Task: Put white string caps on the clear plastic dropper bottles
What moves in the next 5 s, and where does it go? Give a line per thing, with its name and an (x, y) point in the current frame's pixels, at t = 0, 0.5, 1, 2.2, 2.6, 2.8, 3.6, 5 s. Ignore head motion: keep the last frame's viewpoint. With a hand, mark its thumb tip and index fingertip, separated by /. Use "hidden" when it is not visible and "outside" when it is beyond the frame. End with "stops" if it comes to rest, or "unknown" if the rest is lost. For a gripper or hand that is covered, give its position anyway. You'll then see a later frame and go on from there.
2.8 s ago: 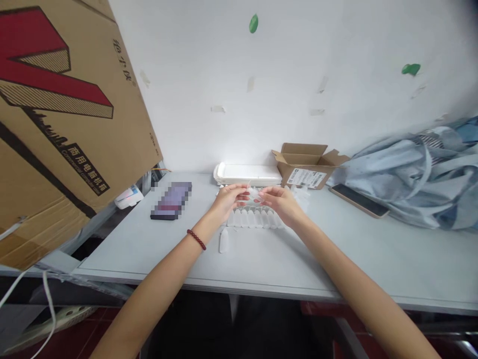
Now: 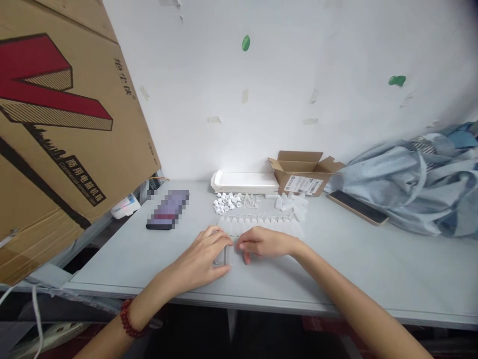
clear plastic dropper bottle: hidden hidden hidden hidden hidden (275, 201) (253, 205) (255, 203)
small white nozzle cap: hidden hidden hidden (257, 196) (237, 193) (239, 193) (246, 201) (250, 199)
left hand: (228, 266)/(238, 249) (222, 267)/(226, 244) (223, 267)/(226, 243) (257, 198)/(255, 201) (237, 192)/(239, 194) (239, 196)/(240, 197) (248, 202)/(250, 200) (250, 202)/(253, 205)
right hand: (240, 248)/(244, 261) (233, 260)/(234, 263) (231, 257)/(234, 260) (276, 203)/(275, 200) (271, 204)/(272, 203) (276, 203)/(273, 202) (252, 208)/(254, 203) (254, 206)/(254, 199)

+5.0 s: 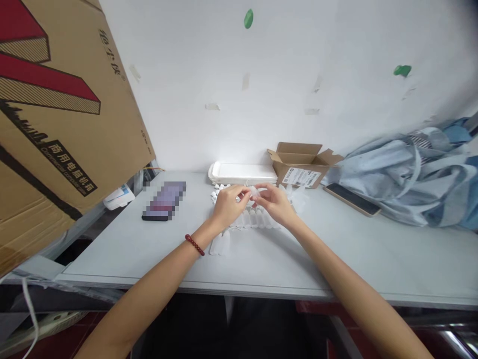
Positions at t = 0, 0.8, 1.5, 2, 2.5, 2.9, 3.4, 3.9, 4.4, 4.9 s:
clear plastic dropper bottle: (254, 194) (254, 195) (255, 196) (243, 207) (235, 247) (234, 244) (233, 244) (234, 238) (233, 244) (233, 244)
left hand: (249, 194)/(252, 196) (249, 196)/(254, 195) (257, 211)/(259, 193) (247, 220)/(247, 203) (236, 262)/(243, 238) (236, 257)/(240, 235) (235, 258)/(241, 234) (240, 250)/(241, 230) (242, 191)/(248, 187) (236, 189)/(244, 185)
right hand: (253, 197)/(253, 190) (251, 198)/(256, 192) (251, 199)/(257, 194) (247, 205)/(246, 206) (250, 248)/(243, 250) (249, 249)/(243, 250) (249, 251)/(239, 249) (252, 247)/(241, 244) (276, 190)/(272, 188) (264, 195)/(260, 187)

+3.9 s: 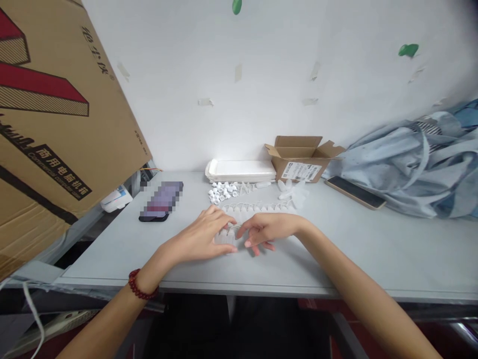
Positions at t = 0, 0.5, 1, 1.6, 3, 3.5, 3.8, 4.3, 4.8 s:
clear plastic dropper bottle: hidden hidden hidden (267, 190) (250, 192) stops
small white nozzle cap: hidden hidden hidden (234, 180) (245, 184) stops
left hand: (236, 249)/(238, 228) (239, 188)/(246, 184) (233, 187)/(241, 182) (226, 184)/(238, 180) (240, 190)/(251, 184) (239, 187)/(250, 178) (241, 186)/(251, 181) (243, 187)/(251, 182) (245, 186)/(252, 184)
right hand: (248, 247)/(238, 243) (275, 186)/(271, 184) (263, 191)/(258, 183) (266, 189)/(263, 189) (253, 191)/(258, 191) (254, 192)/(252, 184) (252, 195)/(248, 184) stops

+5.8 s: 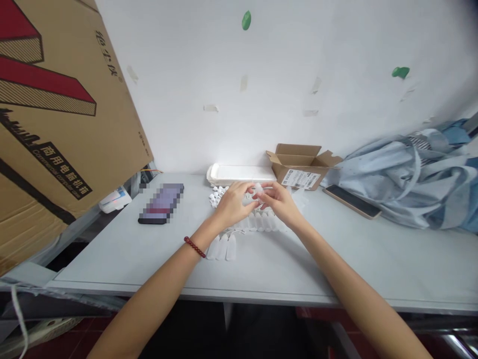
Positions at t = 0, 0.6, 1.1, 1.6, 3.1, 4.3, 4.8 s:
clear plastic dropper bottle: (258, 190) (257, 192) (246, 235) (241, 250) stops
clear plastic dropper bottle: hidden hidden hidden hidden hidden (281, 194) (262, 193)
small white nozzle cap: hidden hidden hidden hidden (249, 190) (235, 180) (235, 186)
left hand: (256, 201)/(258, 189) (261, 206)/(259, 188) (245, 251)/(249, 228) (242, 268)/(243, 243) (243, 195)/(250, 193) (234, 178)/(233, 177) (232, 184)/(232, 183)
right hand: (256, 193)/(260, 189) (255, 195)/(259, 191) (249, 235)/(257, 241) (249, 254)/(262, 260) (285, 198)/(278, 197) (285, 200)/(275, 194) (264, 196)/(259, 190)

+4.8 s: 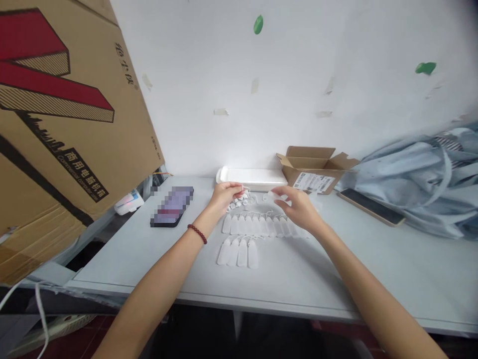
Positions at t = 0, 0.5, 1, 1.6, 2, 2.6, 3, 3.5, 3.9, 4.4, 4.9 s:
clear plastic dropper bottle: (275, 196) (264, 201) (264, 203) (264, 200) (265, 197) (270, 201) (269, 203) (270, 205) (270, 207) (273, 208) (271, 221)
small white nozzle cap: (246, 189) (259, 195) (260, 195) (260, 193) (263, 189) hidden hidden hidden hidden hidden hidden
left hand: (243, 187)/(243, 186) (259, 197)/(263, 197) (260, 196)/(261, 196) (263, 199)/(259, 197) (265, 199)/(264, 195) (271, 209)/(277, 196) (273, 214)/(274, 195) (274, 217)/(275, 199) (276, 218)/(280, 198) (274, 217)/(281, 199) (274, 233)/(282, 219)
right hand: (277, 200)/(271, 193) (262, 204)/(261, 195) (263, 206)/(259, 194) (264, 203)/(262, 196) (264, 203)/(264, 196) (274, 196)/(268, 192) (271, 199)/(264, 197) (272, 200)/(266, 199) (271, 199)/(265, 199) (272, 202)/(268, 200) (273, 215)/(272, 221)

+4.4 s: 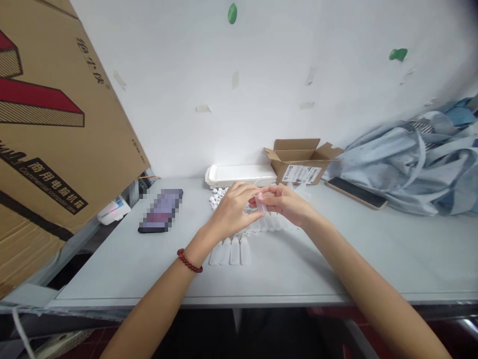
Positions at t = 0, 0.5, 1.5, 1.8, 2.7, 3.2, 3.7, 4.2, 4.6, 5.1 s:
clear plastic dropper bottle: (261, 204) (261, 218) (256, 256) stops
clear plastic dropper bottle: hidden hidden hidden hidden hidden (291, 188) (282, 192) (266, 192) (258, 198) (257, 202)
small white nozzle cap: hidden hidden hidden hidden hidden hidden (237, 192) (246, 193) (248, 197) (251, 200)
left hand: (262, 213)/(268, 195) (263, 229)/(270, 214) (261, 268)/(257, 255) (257, 264)/(256, 250) (228, 203)/(234, 203) (227, 207)/(240, 210) (225, 200)/(240, 194) (235, 200)/(248, 199) (238, 203)/(252, 203) (245, 206)/(255, 206)
right hand: (259, 199)/(256, 197) (261, 212)/(261, 217) (272, 245)/(267, 254) (269, 248)/(270, 258) (283, 191)/(280, 194) (294, 186)/(287, 185) (280, 190)/(278, 193) (267, 196)/(270, 190) (262, 203)/(258, 193) (259, 207)/(253, 198)

